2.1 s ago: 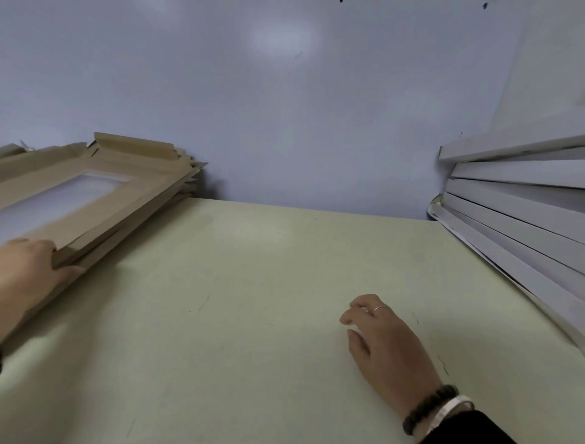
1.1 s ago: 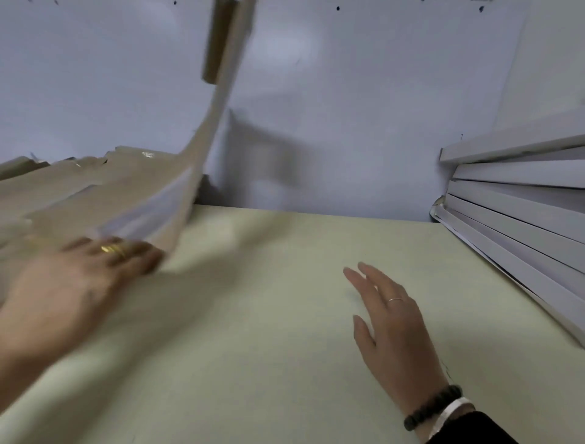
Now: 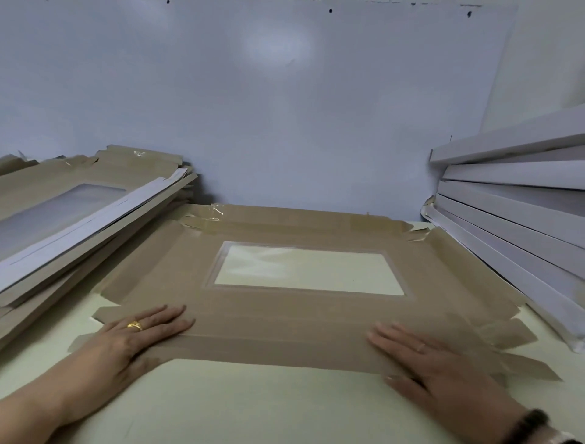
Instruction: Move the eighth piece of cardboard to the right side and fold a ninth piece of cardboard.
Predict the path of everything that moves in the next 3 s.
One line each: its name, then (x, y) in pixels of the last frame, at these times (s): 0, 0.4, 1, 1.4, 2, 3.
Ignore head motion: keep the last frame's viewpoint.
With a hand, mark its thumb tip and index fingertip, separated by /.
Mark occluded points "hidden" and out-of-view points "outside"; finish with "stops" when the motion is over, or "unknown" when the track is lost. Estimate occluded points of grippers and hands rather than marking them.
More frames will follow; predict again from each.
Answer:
left hand: (161, 357)/(187, 310) (130, 345)/(141, 329) (171, 327)/(197, 309) (276, 357)/(289, 313) (167, 350)/(186, 324) (244, 319)/(253, 292)
right hand: (376, 365)/(373, 307) (456, 358)/(445, 360) (420, 344)/(403, 315) (340, 350)/(321, 314) (435, 352)/(420, 329) (413, 313)/(388, 281)

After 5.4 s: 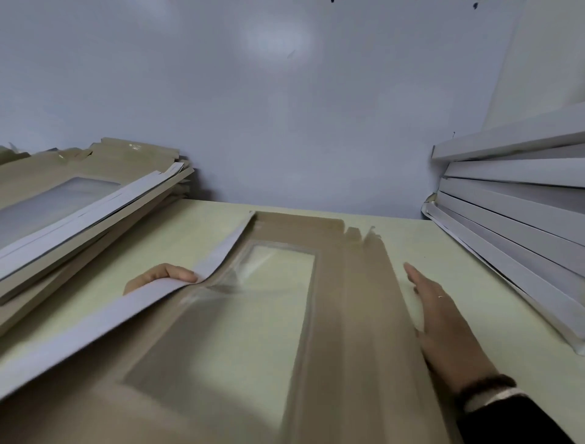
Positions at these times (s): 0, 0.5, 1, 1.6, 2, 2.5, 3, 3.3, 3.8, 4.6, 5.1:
brown cardboard box blank with clear window: hidden (275, 284) (293, 268) (291, 273) (290, 273) (291, 274) (291, 275) (292, 276) (292, 277) (294, 281) (294, 283)

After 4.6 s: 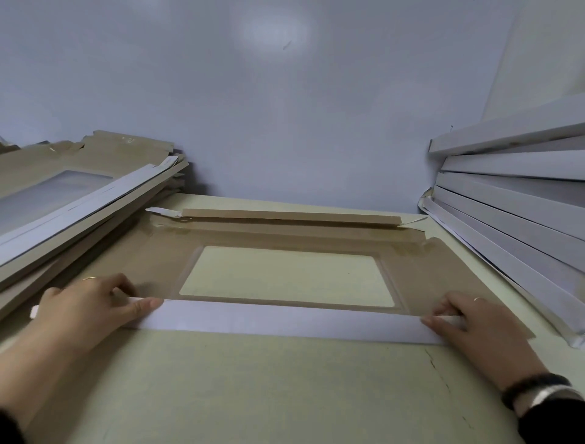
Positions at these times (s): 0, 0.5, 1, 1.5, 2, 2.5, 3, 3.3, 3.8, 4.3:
brown cardboard box blank with clear window: (289, 275) (289, 277) (290, 277) (299, 268) (283, 267) (285, 256) (290, 255) stops
left hand: (164, 294)/(131, 303) (270, 320)/(280, 286) (184, 293)/(179, 269) (186, 294)/(179, 266) (284, 354)/(301, 330) (216, 301)/(256, 269) (187, 283)/(220, 239) (294, 403)/(304, 350) (248, 332)/(237, 366) (235, 353)/(244, 336)
right hand: (422, 321)/(438, 325) (337, 320)/(314, 289) (406, 319)/(393, 296) (419, 321)/(438, 331) (335, 346)/(331, 340) outside/(305, 391) (324, 364)/(284, 391) (290, 387)/(275, 406) (327, 371)/(317, 356) (335, 321)/(365, 344)

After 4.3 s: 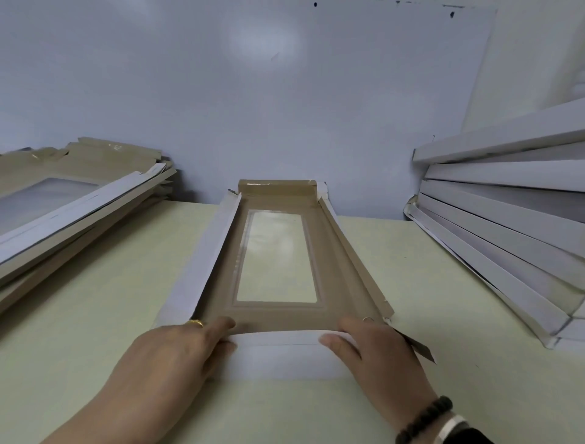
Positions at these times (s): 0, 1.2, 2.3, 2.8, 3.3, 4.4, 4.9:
left hand: (221, 362)/(229, 345) (230, 347)/(240, 349) (263, 319)/(261, 314) (259, 337)/(265, 322) (140, 357)/(168, 331) (176, 328)/(197, 344) (173, 330)/(193, 344)
right hand: (320, 328)/(350, 350) (313, 341)/(318, 353) (297, 331)/(299, 317) (281, 362)/(284, 331) (310, 415)/(293, 406) (421, 344)/(389, 320) (396, 356)/(387, 349)

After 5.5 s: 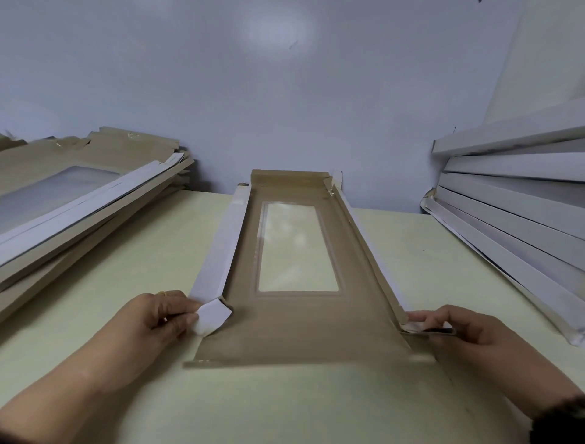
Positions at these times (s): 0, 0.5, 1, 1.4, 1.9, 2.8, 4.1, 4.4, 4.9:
left hand: (195, 313)/(214, 330) (201, 317)/(240, 320) (209, 320)/(229, 323) (168, 343)/(232, 319) (204, 356)/(224, 320) (229, 331)/(237, 301) (315, 313)/(312, 309) (314, 310)/(301, 318) (315, 314)/(298, 321)
right hand: (425, 341)/(423, 345) (390, 325)/(413, 327) (425, 339)/(386, 325) (410, 400)/(382, 336) (383, 327)/(401, 338) (371, 333)/(371, 313) (350, 316)/(345, 327) (368, 298)/(348, 308) (364, 328)/(394, 334)

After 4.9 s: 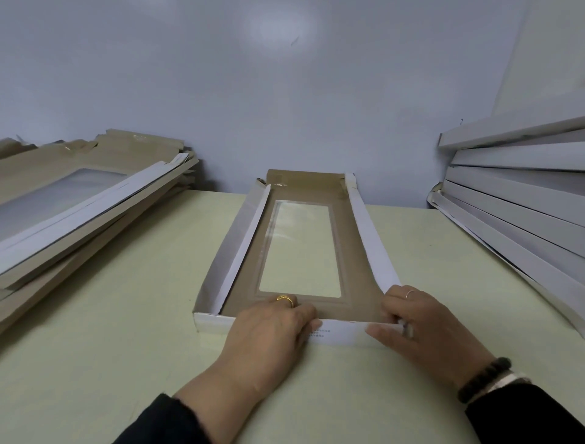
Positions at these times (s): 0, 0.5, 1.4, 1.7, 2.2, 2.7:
left hand: (320, 310)/(303, 318) (322, 315)/(303, 325) (264, 315)/(240, 325) (255, 315)/(254, 326) (257, 320)/(248, 334) (255, 311)/(236, 329)
right hand: (369, 324)/(400, 330) (361, 333)/(379, 341) (383, 328)/(406, 333) (384, 333)/(404, 335) (378, 332)/(403, 340) (369, 321)/(401, 342)

